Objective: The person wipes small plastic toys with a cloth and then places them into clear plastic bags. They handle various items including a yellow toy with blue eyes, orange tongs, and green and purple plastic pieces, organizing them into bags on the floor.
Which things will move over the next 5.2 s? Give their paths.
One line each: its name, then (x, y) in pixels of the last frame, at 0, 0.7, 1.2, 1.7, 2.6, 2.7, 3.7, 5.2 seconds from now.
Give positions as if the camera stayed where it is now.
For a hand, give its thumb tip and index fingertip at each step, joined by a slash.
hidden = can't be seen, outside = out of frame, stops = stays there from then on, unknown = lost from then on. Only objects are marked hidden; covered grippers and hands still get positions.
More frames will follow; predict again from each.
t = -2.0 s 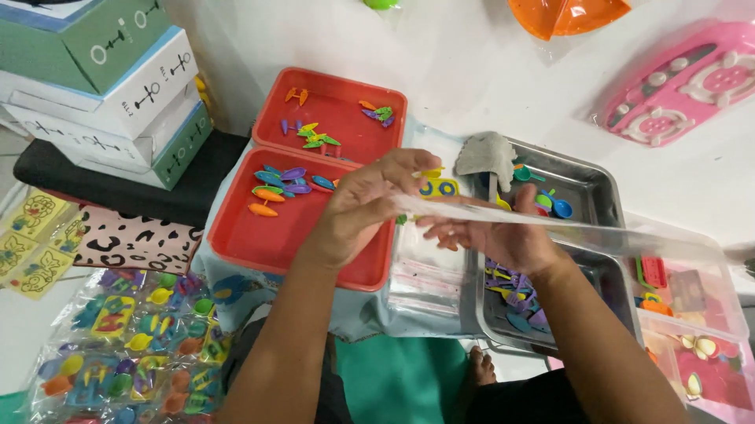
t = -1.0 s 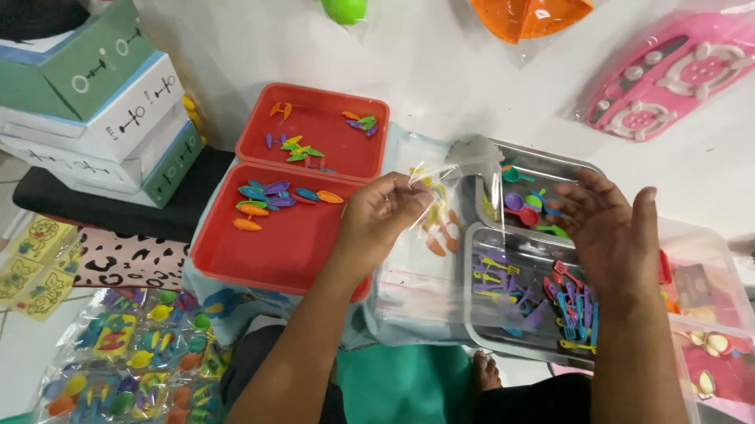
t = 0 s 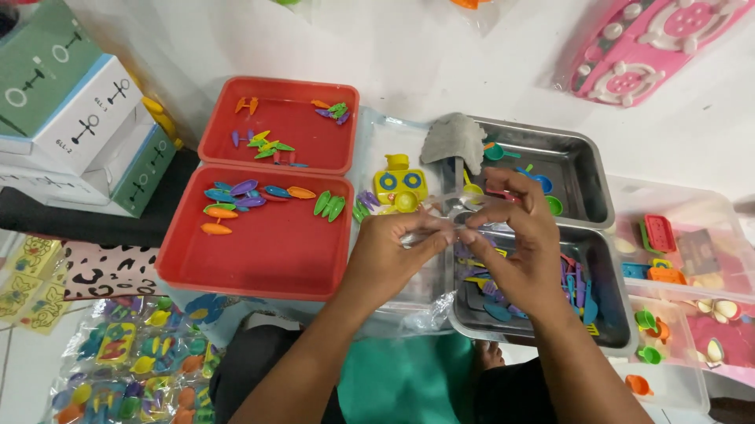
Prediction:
clear plastic bag: (434, 250) (395, 236) (392, 239) (410, 263) (433, 275) stops
yellow toy stove with blue rings: (400, 184) (400, 184) (418, 173) (508, 206) (484, 205) (481, 206) (473, 214) (458, 232)
left hand: (449, 237)/(453, 224) (380, 205)/(386, 200) (388, 207)/(395, 204) (427, 236)/(436, 231) (456, 258)/(464, 251) (456, 257)/(463, 249) (450, 249)/(452, 240) (451, 246)/(448, 250)
right hand: (458, 229)/(469, 211) (421, 198)/(421, 156) (446, 185)/(446, 167) (533, 225)/(533, 189) (505, 238)/(510, 192) (502, 239)/(505, 193) (490, 241)/(491, 182) (468, 256)/(472, 201)

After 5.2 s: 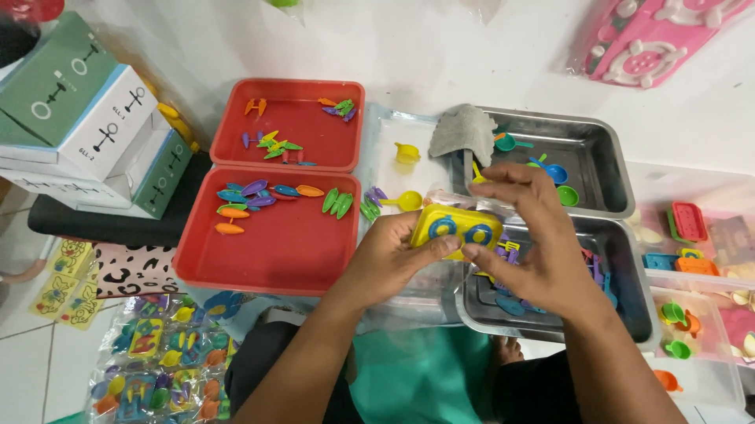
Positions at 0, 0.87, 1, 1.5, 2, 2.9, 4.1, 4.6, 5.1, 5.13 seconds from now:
clear plastic bag: (431, 271) (425, 276) (425, 277) (423, 271) (422, 274) (445, 250) (441, 253) stops
yellow toy stove with blue rings: (457, 232) (449, 240) (449, 240) (445, 241) (434, 249) (454, 242) (455, 236) (445, 247) (454, 236) (454, 237)
left hand: (451, 246)/(449, 249) (452, 244)/(460, 211) (452, 244)/(460, 211) (439, 234)/(452, 214) (431, 230)/(448, 220) (433, 229)/(456, 216) (440, 223)/(450, 204) (429, 213)/(438, 217) (438, 227)/(444, 209) (439, 225)/(446, 210)
right hand: (468, 256)/(470, 199) (460, 262)/(463, 227) (461, 261)/(467, 219) (477, 238)/(474, 217) (471, 247)/(470, 227) (499, 223)/(493, 217) (486, 217)/(487, 207) (480, 232)/(476, 220) (486, 222)/(484, 214) (486, 222)/(485, 214)

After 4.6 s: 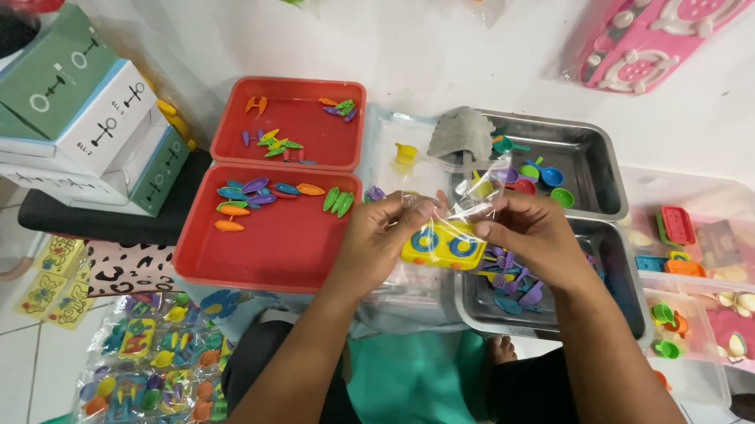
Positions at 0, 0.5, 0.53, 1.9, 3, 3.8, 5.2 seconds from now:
clear plastic bag: (439, 241) (437, 247) (437, 247) (451, 223) (433, 218) (460, 201) (442, 226)
left hand: (429, 210)/(437, 215) (438, 224)/(444, 208) (439, 223)/(446, 208) (444, 221)/(453, 208) (432, 216)/(441, 195) (438, 222)/(450, 206) (435, 215)/(444, 209)
right hand: (478, 231)/(473, 219) (484, 221)/(482, 213) (484, 221)/(482, 213) (480, 224)/(483, 217) (463, 240)/(457, 224) (489, 217)/(485, 207) (477, 224)/(475, 224)

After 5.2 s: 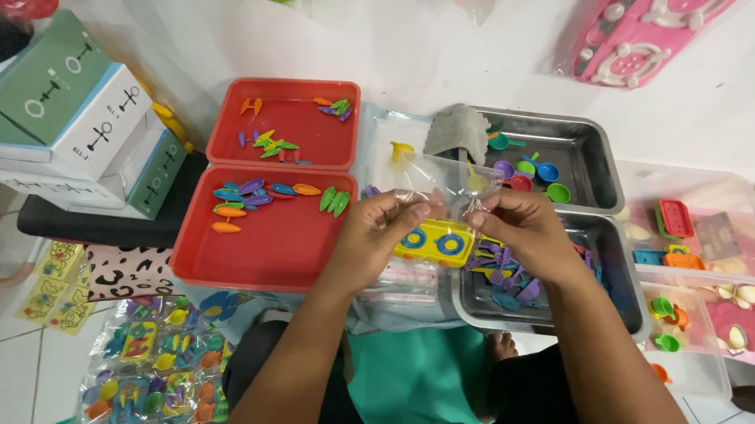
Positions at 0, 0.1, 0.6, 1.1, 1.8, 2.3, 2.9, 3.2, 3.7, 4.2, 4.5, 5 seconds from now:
clear plastic bag: (436, 224) (436, 223) (438, 216) (438, 203) (400, 233) (380, 239) (373, 244) (370, 245) (370, 244) (389, 247) (405, 254) (411, 262)
yellow toy stove with blue rings: (433, 241) (435, 239) (438, 231) (436, 231) (388, 306) (376, 312) (365, 317) (362, 318) (368, 318) (384, 317) (392, 319) (397, 319)
orange toy utensil set: (438, 203) (438, 203) (438, 203) (438, 203) (438, 203) (438, 203) (438, 203) (438, 203) (429, 177) (427, 217) (446, 230) (484, 198)
left hand: (429, 212)/(438, 207) (429, 211)/(439, 204) (435, 218)/(435, 213) (434, 215)/(432, 199) (394, 198)/(407, 183) (367, 183)/(383, 178) (367, 194)/(380, 186) (364, 193)/(377, 186) (366, 187)/(378, 186) (398, 207)/(406, 199) (423, 227)/(427, 209) (438, 239)/(440, 216)
right hand: (472, 222)/(470, 221) (474, 218)/(472, 215) (474, 220)/(472, 213) (458, 244)/(461, 224) (421, 286)/(407, 253) (459, 215)/(447, 191) (445, 192)/(447, 194) (442, 196)/(445, 195) (461, 172)/(459, 162) (455, 217)/(461, 205) (458, 226)/(459, 197) (508, 196)/(522, 175)

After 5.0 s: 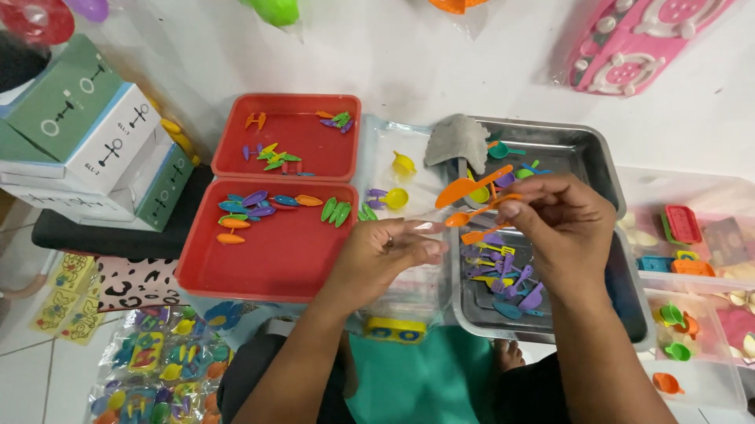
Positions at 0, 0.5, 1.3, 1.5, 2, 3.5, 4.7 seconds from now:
clear plastic bag: (408, 273) (410, 275) (408, 270) (409, 270) (407, 273) (406, 275) (420, 251)
orange toy utensil set: (477, 210) (463, 213) (459, 215) (452, 219) (467, 216) (464, 222) (443, 230)
left hand: (435, 249)/(437, 227) (432, 250)/(436, 226) (433, 251)/(437, 223) (432, 252)/(435, 224) (425, 247)/(438, 224) (431, 265)/(439, 238) (429, 272)/(431, 221)
right hand: (504, 206)/(517, 186) (480, 214)/(497, 197) (480, 216)/(496, 198) (468, 220)/(483, 201) (493, 225)/(513, 211) (474, 217)/(482, 193) (456, 231)/(464, 216)

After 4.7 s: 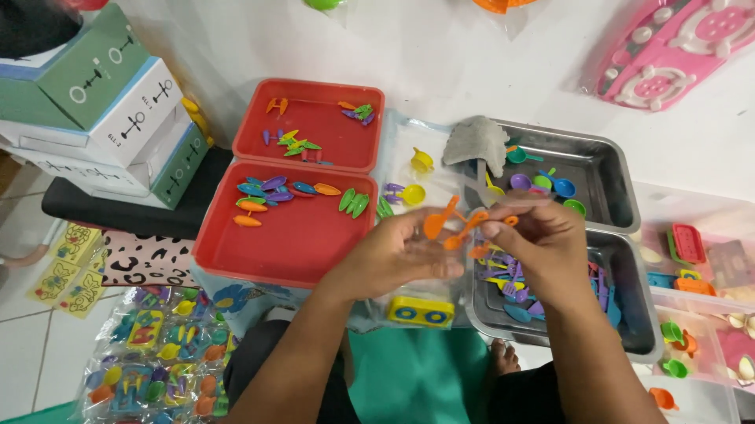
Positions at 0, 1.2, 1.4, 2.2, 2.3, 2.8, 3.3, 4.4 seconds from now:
clear plastic bag: (442, 247) (509, 199) (526, 195) (508, 187) (509, 192) (513, 199) (483, 204) (491, 210)
yellow toy stove with blue rings: (420, 312) (446, 296) (463, 285) (458, 292) (458, 291) (460, 295) (452, 280) (457, 268)
orange toy utensil set: (465, 228) (469, 227) (488, 222) (475, 227) (474, 224) (485, 230) (469, 230) (474, 226)
left hand: (454, 269)/(455, 219) (462, 276)/(475, 263) (466, 279)/(483, 262) (467, 291)/(478, 273) (466, 290)/(475, 273) (471, 289)/(471, 279) (457, 273)/(461, 261) (454, 291)/(461, 262)
right hand: (479, 230)/(489, 216) (496, 210)/(497, 190) (517, 202)/(518, 183) (480, 214)/(485, 183) (479, 215)/(488, 179) (521, 178)/(510, 166) (473, 236)/(472, 210) (500, 214)/(506, 206)

